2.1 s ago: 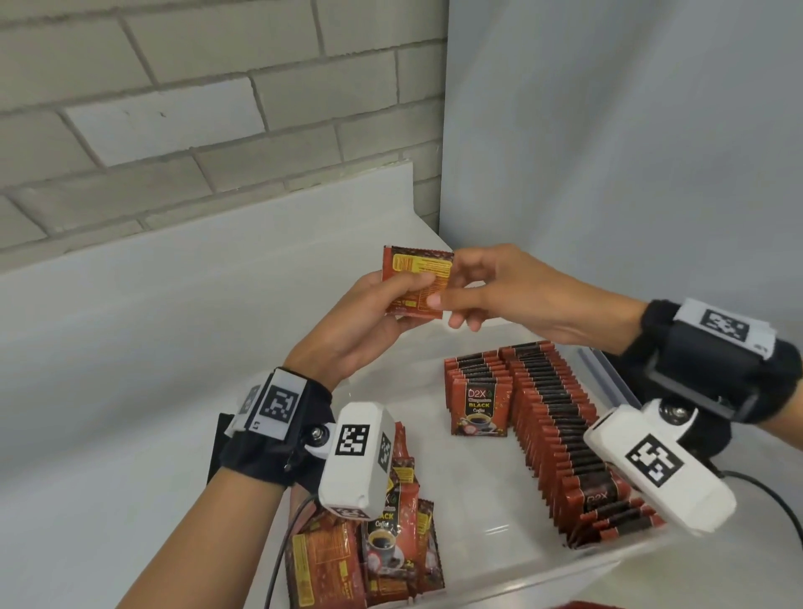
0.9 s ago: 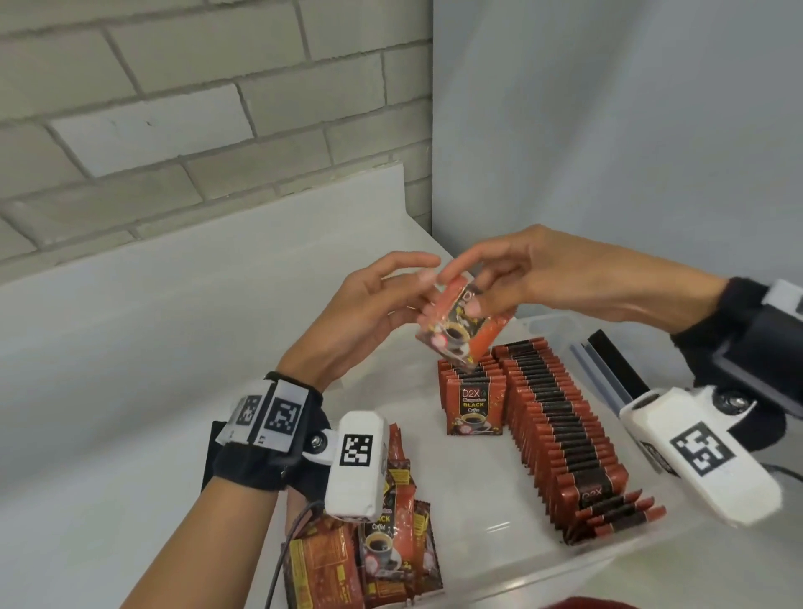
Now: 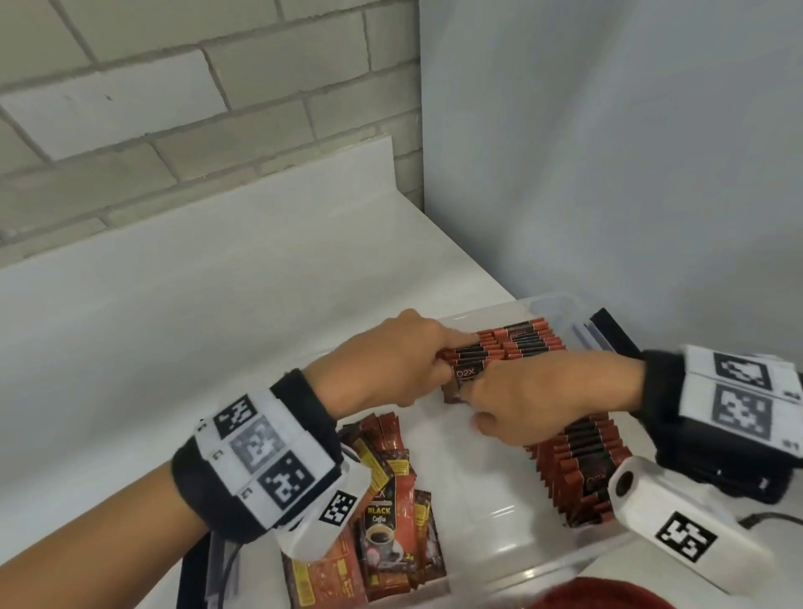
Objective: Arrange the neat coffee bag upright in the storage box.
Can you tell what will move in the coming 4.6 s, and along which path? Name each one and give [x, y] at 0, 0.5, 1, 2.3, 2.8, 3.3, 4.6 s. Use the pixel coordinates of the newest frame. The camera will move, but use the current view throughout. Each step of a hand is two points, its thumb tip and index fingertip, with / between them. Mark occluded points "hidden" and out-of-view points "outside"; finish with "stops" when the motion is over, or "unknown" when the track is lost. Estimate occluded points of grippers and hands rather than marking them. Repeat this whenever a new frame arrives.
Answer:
bunch of red coffee sachets: hidden hidden hidden [306, 482] [371, 336] [416, 285] [383, 244]
left hand: [448, 361]/[490, 342] [430, 402]/[475, 381] [442, 423]/[478, 391] [316, 461]/[320, 433] [376, 302]/[377, 270] [414, 245]/[467, 260] [378, 244]/[379, 213]
right hand: [469, 417]/[484, 426] [464, 408]/[507, 418] [472, 398]/[490, 405] [323, 454]/[332, 458] [377, 309]/[369, 300] [413, 268]/[390, 229] [425, 249]/[442, 213]

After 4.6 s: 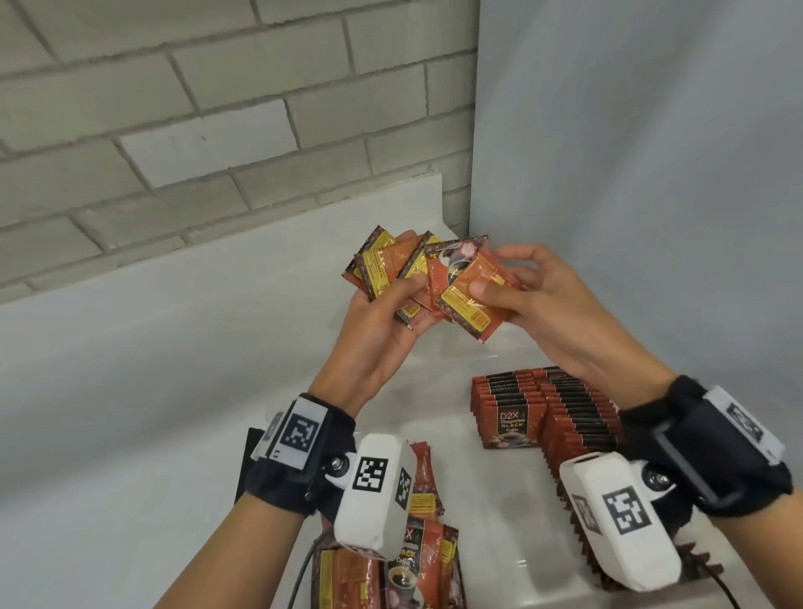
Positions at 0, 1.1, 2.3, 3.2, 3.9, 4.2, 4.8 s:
bunch of red coffee sachets: [429, 279] [423, 280] [460, 283] [446, 307] [452, 325] [457, 333] [454, 325]
left hand: [424, 279]/[427, 250] [417, 272]/[416, 233] [410, 257]/[430, 252] [458, 332]/[484, 302] [470, 276]/[500, 280] [463, 267]/[507, 285] [507, 334]/[501, 318]
right hand: [469, 287]/[488, 253] [467, 292]/[457, 269] [471, 290]/[454, 275] [446, 342]/[444, 228] [422, 387]/[414, 259] [420, 389]/[419, 257] [429, 369]/[414, 279]

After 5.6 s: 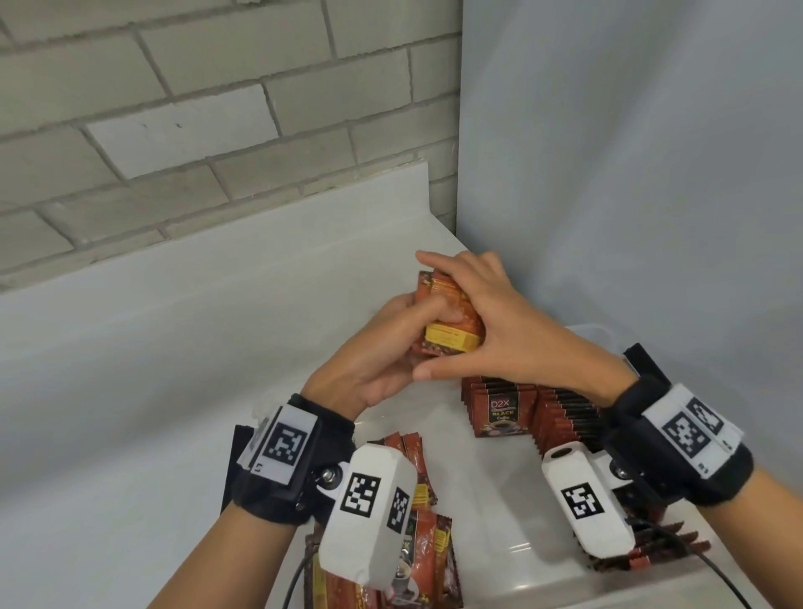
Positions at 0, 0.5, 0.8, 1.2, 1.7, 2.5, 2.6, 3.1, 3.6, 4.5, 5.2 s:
bunch of red coffee sachets: [449, 314] [427, 295] [411, 303] [382, 282] [381, 276] [398, 280] [401, 282] [409, 290] [409, 287] [403, 286] [411, 290]
red and black coffee sachet: hidden [433, 295] [424, 266] [433, 285] [443, 264] [499, 414] [502, 418] [504, 424] [506, 424] [506, 424] hidden
red and black coffee sachet: hidden hidden hidden hidden hidden [402, 286] [405, 288] [418, 294] [427, 292] [475, 334] [502, 425]
left hand: [463, 315]/[476, 309] [441, 279]/[444, 247] [388, 233]/[429, 254] [413, 269]/[406, 233] [410, 255]/[404, 229] [405, 253]/[416, 251] [410, 260]/[421, 255] [429, 274]/[426, 244] [442, 279]/[429, 236] [424, 257]/[430, 248] [413, 255]/[430, 253]
right hand: [413, 372]/[412, 255] [458, 271]/[450, 265] [466, 274]/[462, 257] [474, 248]/[458, 252] [468, 284]/[466, 279] [511, 403]/[511, 392] [515, 403]/[512, 391] [514, 417]/[512, 398] [454, 316]/[455, 320] [490, 325]/[492, 328] [510, 408]/[519, 394]

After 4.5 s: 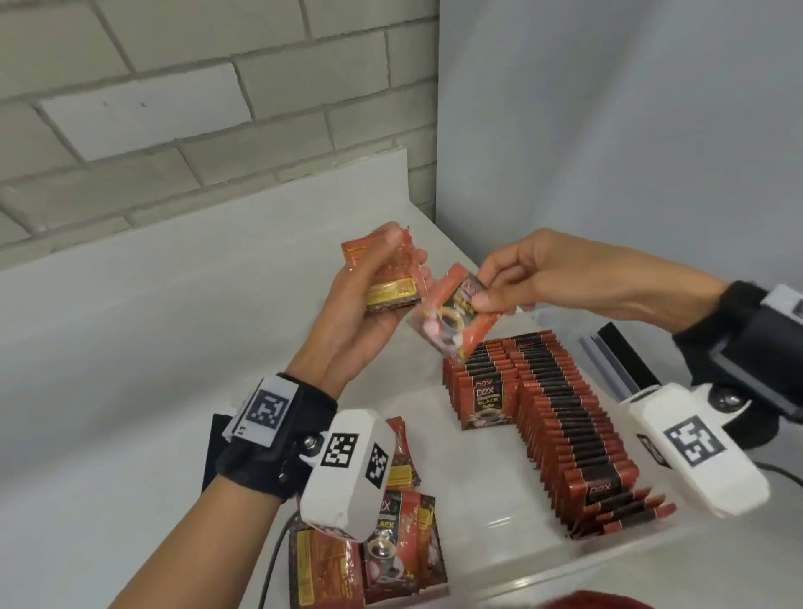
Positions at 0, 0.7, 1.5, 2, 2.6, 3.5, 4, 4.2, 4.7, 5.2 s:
bunch of red coffee sachets: [384, 269] [392, 273] [403, 277] [398, 286] [378, 260] [386, 266] [392, 270] [394, 272] [408, 276] [409, 289]
red and black coffee sachet: [455, 313] [483, 403] [488, 406] [488, 406] [488, 406] hidden hidden hidden hidden hidden
red and black coffee sachet: hidden hidden [414, 277] [432, 283] [438, 272] [487, 403] [488, 411] stops
red and black coffee sachet: hidden hidden hidden hidden hidden hidden hidden hidden [420, 276] [449, 237]
left hand: [404, 239]/[410, 230] [394, 237]/[410, 236] [422, 257]/[421, 227] [422, 255]/[435, 244] [419, 261]/[411, 216] [392, 245]/[405, 227] [399, 254]/[410, 227] [403, 257]/[416, 228] [433, 268]/[433, 227] [394, 225]/[442, 254]
right hand: [470, 306]/[472, 309] [490, 388]/[499, 373] [434, 279]/[441, 277] [453, 282]/[449, 270] [426, 298]/[425, 293] [488, 392]/[495, 377] [497, 404]/[500, 388] [495, 395]/[500, 386] [453, 294]/[461, 289] [475, 244]/[478, 237]

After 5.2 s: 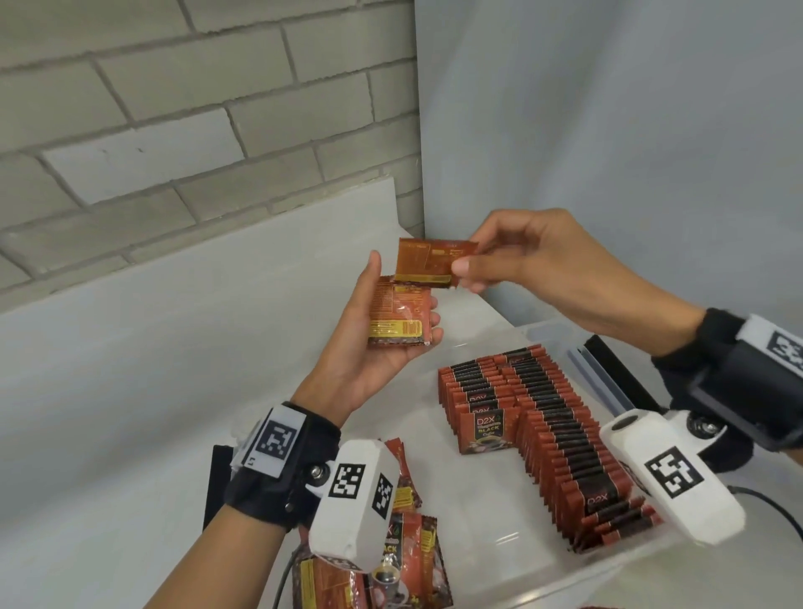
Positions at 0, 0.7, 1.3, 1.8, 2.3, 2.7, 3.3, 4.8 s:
bunch of red coffee sachets: [400, 313] [385, 299] [400, 313] [406, 313] [403, 319] [403, 319] [405, 318] [409, 310]
red and black coffee sachet: [434, 262] [434, 300] [436, 280] [447, 300] [485, 425] [488, 431] stops
red and black coffee sachet: hidden hidden hidden hidden hidden [413, 328] [418, 332] [460, 320]
left hand: [382, 253]/[429, 278] [424, 294]/[418, 256] [430, 293]/[438, 276] [441, 299]/[449, 284] [419, 293]/[417, 289] [426, 296]/[423, 288] [431, 299]/[428, 288] [447, 322]/[449, 289]
right hand: [458, 268]/[461, 262] [443, 325]/[434, 321] [469, 279]/[457, 277] [472, 302]/[471, 298] [490, 419]/[497, 405] [497, 432]/[502, 407] [466, 411]/[478, 384] [471, 300]/[469, 303]

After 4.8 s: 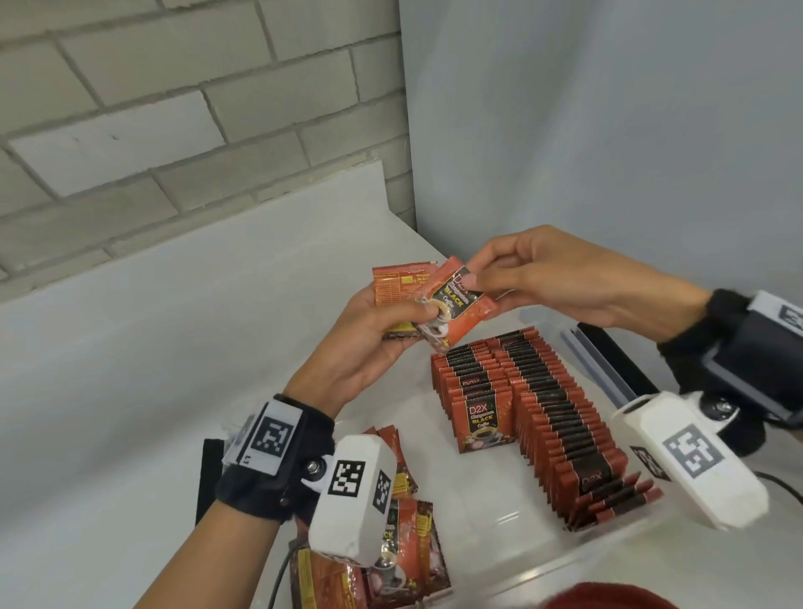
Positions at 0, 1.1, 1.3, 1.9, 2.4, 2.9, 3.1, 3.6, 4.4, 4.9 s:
red and black coffee sachet: [450, 304] [485, 425] [487, 424] [486, 438] [486, 438] [486, 438] [486, 438] hidden hidden hidden
red and black coffee sachet: hidden hidden hidden [415, 302] [442, 308] [432, 290] [445, 311] [492, 446] [480, 420] [474, 424]
left hand: [437, 306]/[439, 273] [421, 294]/[427, 279] [418, 298]/[426, 279] [420, 294]/[439, 278] [429, 286]/[446, 277] [425, 289]/[427, 274] [434, 284]/[442, 281] [475, 432]/[469, 425] [418, 394]/[440, 373] [442, 457]/[477, 416]
right hand: [461, 283]/[459, 286] [480, 422]/[493, 395] [487, 423]/[493, 393] [435, 310]/[440, 305] [456, 292]/[446, 281] [467, 312]/[457, 305] [482, 312]/[474, 308] [488, 427]/[488, 443] [474, 468]/[500, 467] [487, 449]/[506, 463]

